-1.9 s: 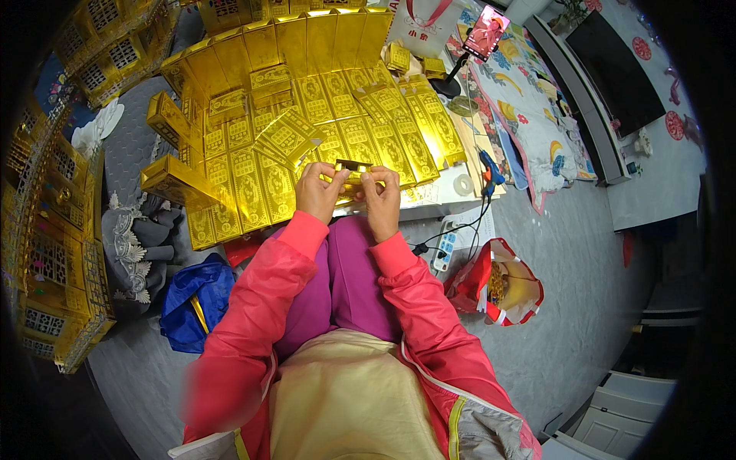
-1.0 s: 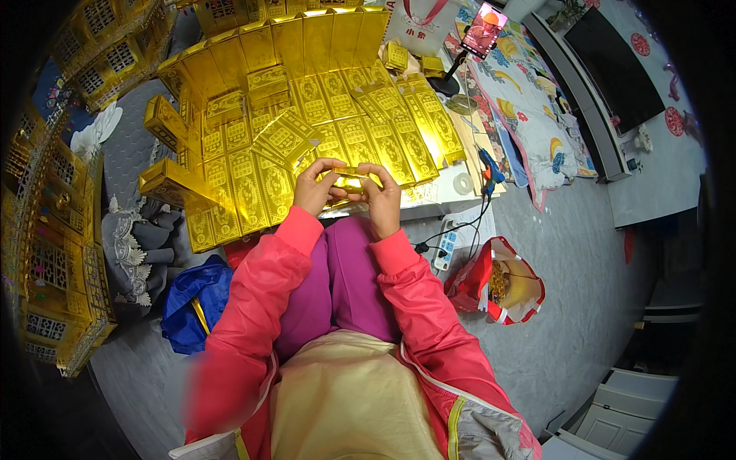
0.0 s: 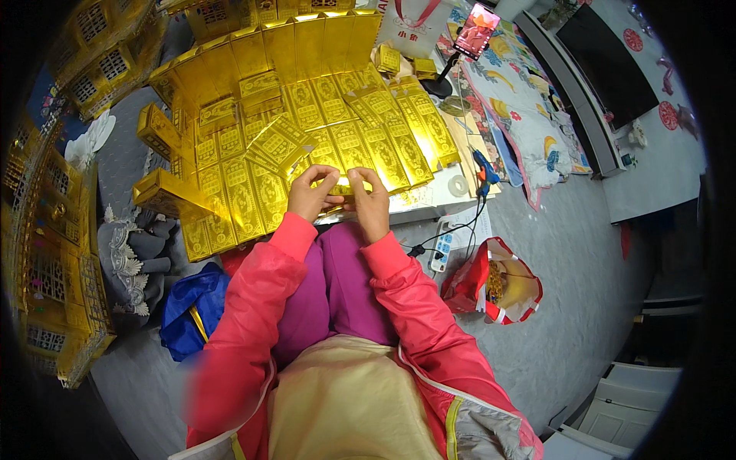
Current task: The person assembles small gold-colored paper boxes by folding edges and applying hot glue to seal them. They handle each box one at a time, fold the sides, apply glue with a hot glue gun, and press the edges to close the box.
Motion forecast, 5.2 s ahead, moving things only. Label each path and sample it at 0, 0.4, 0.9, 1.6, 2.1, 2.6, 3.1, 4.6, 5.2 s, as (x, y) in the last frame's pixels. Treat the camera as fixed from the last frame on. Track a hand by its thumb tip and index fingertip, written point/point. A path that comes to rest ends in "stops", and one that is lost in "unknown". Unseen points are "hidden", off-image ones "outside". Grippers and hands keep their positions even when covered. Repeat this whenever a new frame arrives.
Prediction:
left hand: (335, 172)/(334, 170) (336, 171)/(338, 170) (342, 184)/(323, 177) (342, 199)/(338, 185) (334, 184)/(337, 179) (337, 187)/(343, 182) (323, 176)/(330, 173) (333, 180)/(335, 175) (335, 181)/(337, 176)
right hand: (352, 173)/(350, 173) (353, 171)/(348, 174) (350, 160)/(346, 155) (353, 192)/(350, 181) (360, 185)/(355, 180) (366, 183)/(356, 178) (369, 180)/(354, 165) (357, 181)/(352, 171) (358, 181)/(353, 174)

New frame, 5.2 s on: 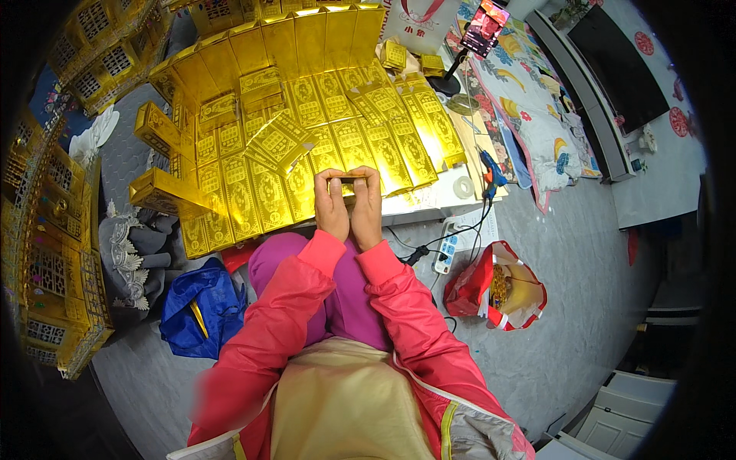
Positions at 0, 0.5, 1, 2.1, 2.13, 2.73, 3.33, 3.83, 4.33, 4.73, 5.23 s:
right hand: (359, 180)/(354, 173) (359, 181)/(354, 176) (359, 177)/(352, 173) (357, 174)/(352, 175) (358, 174)/(352, 175) (364, 173)/(351, 177) (362, 172)/(352, 176) (360, 172)/(351, 176) (350, 173)/(347, 175) (363, 172)/(348, 176) (382, 153)/(364, 160)

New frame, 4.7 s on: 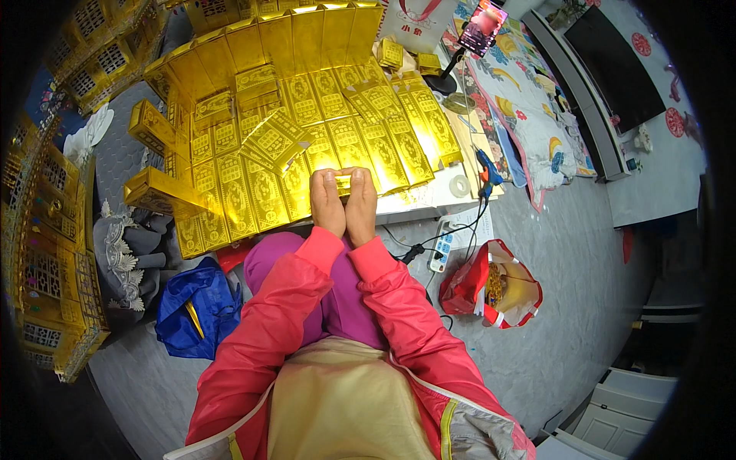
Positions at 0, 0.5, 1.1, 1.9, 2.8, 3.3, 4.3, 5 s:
small gold paper box: (343, 184) (355, 183) (356, 181) (331, 199) (346, 173) (343, 174) (347, 175) (336, 200)
blue hot glue gun: (488, 169) (488, 169) (488, 169) (488, 169) (488, 169) (487, 171) (498, 183) (432, 217)
left hand: (328, 173)/(335, 177) (330, 176)/(333, 164) (346, 186)/(342, 160) (300, 196)/(330, 167) (346, 180)/(345, 156) (330, 162)/(334, 156) (316, 145)/(332, 145) (302, 153)/(328, 162)
right hand: (359, 170)/(345, 175) (379, 151)/(360, 158) (371, 146)/(354, 156) (332, 203)/(346, 165) (383, 162)/(371, 154) (483, 185)/(493, 187) (493, 203)/(477, 192) (426, 251)/(426, 226)

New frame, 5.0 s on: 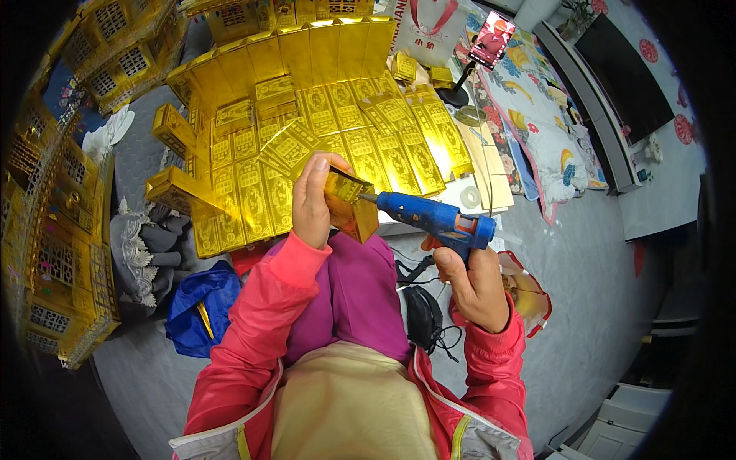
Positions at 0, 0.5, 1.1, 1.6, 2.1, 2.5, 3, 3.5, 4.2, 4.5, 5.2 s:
small gold paper box: (350, 205) (351, 206) (354, 207) (354, 197) (362, 179) (363, 183) (364, 183) (357, 185) (358, 184) (354, 181) (358, 189)
blue hot glue gun: (439, 221) (439, 225) (449, 220) (438, 211) (434, 152) (406, 164) (405, 166) (406, 165) (399, 159) (392, 158) (413, 162)
left hand: (318, 159)/(343, 169) (323, 159)/(348, 171) (325, 161)/(349, 173) (332, 159)/(346, 166) (356, 158)/(343, 153) (359, 163)/(348, 157) (356, 169)/(358, 166) (364, 166)/(362, 162) (361, 169)/(356, 165) (357, 173)/(356, 168) (349, 179)/(351, 171)
right hand: (433, 254)/(434, 232) (436, 262)/(441, 227) (444, 257)/(453, 224) (435, 243)/(439, 209) (408, 166)/(415, 171) (371, 175)/(388, 175) (374, 173)/(383, 172) (376, 172)/(383, 171) (373, 168)/(377, 173) (375, 166)/(372, 170) (401, 169)/(389, 176)

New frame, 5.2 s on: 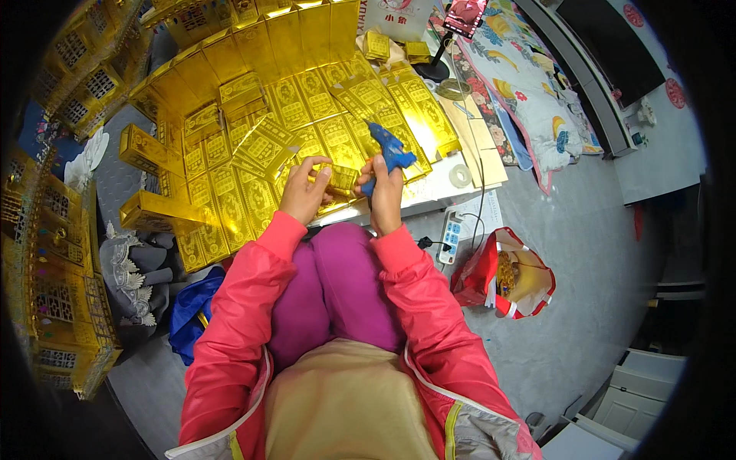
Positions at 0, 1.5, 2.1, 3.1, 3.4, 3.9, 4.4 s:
small gold paper box: (338, 181) (331, 175) (333, 178) (321, 169) stops
blue hot glue gun: (391, 148) (394, 203) (397, 201) (507, 146) (495, 156) stops
left hand: (327, 171)/(329, 163) (298, 167)/(311, 157) (300, 167)/(312, 159) (300, 162)/(302, 155) (304, 163)/(305, 159) (308, 166)/(310, 159) (319, 166)/(317, 159)
right hand: (381, 154)/(369, 164) (394, 226)/(390, 225) (396, 230)/(399, 211) (499, 152)/(485, 155) (498, 154)/(487, 164) (405, 157)/(409, 138) (333, 168)/(336, 153)

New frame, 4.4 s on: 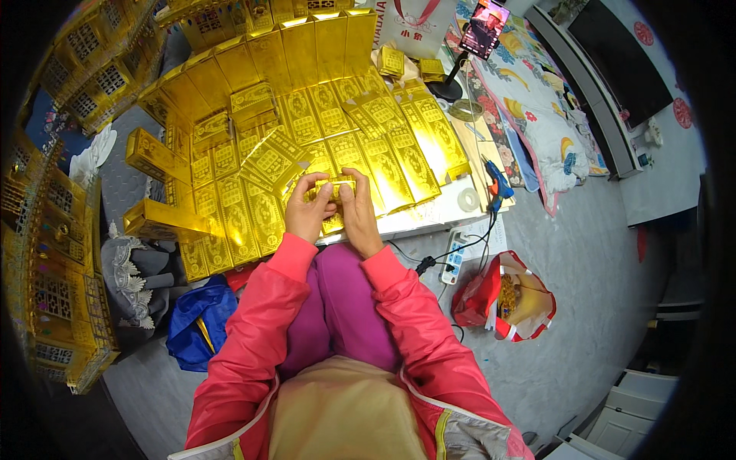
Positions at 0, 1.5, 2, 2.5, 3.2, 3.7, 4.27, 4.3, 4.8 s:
left hand: (328, 183)/(326, 176) (329, 177)/(332, 176) (323, 175)/(325, 176) (324, 174)/(324, 173) (323, 174)/(327, 174) (320, 174)/(327, 174) (333, 177)/(326, 169) (335, 179)/(326, 169) (339, 174)/(340, 167)
right hand: (342, 187)/(346, 171) (342, 188)/(346, 173) (339, 179)/(341, 176) (343, 175)/(339, 176) (352, 180)/(342, 170) (348, 174)/(337, 177) (337, 206)/(352, 185) (337, 205)/(353, 185) (339, 210)/(356, 198)

